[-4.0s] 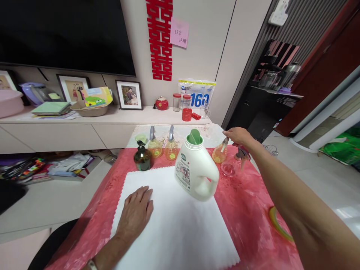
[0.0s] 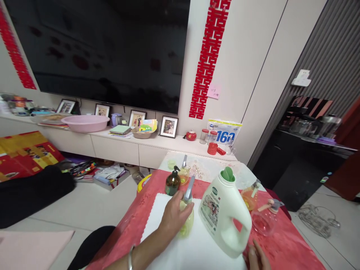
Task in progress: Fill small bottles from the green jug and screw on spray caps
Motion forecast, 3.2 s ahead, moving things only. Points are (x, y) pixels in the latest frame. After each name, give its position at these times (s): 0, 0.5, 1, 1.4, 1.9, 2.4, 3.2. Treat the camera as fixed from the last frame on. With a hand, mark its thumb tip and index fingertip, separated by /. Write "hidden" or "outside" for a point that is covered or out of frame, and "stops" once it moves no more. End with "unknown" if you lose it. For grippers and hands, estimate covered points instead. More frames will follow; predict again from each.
yellow spray bottle with grey trigger: (186, 214) (179, 245) (174, 248) (173, 253) (174, 249) (173, 253) (172, 253)
left hand: (190, 201)/(189, 202) (181, 253)/(182, 237) (182, 249)/(181, 233) (184, 263)/(178, 231) (184, 264)/(179, 238) (185, 264)/(184, 240) (178, 254)/(176, 235)

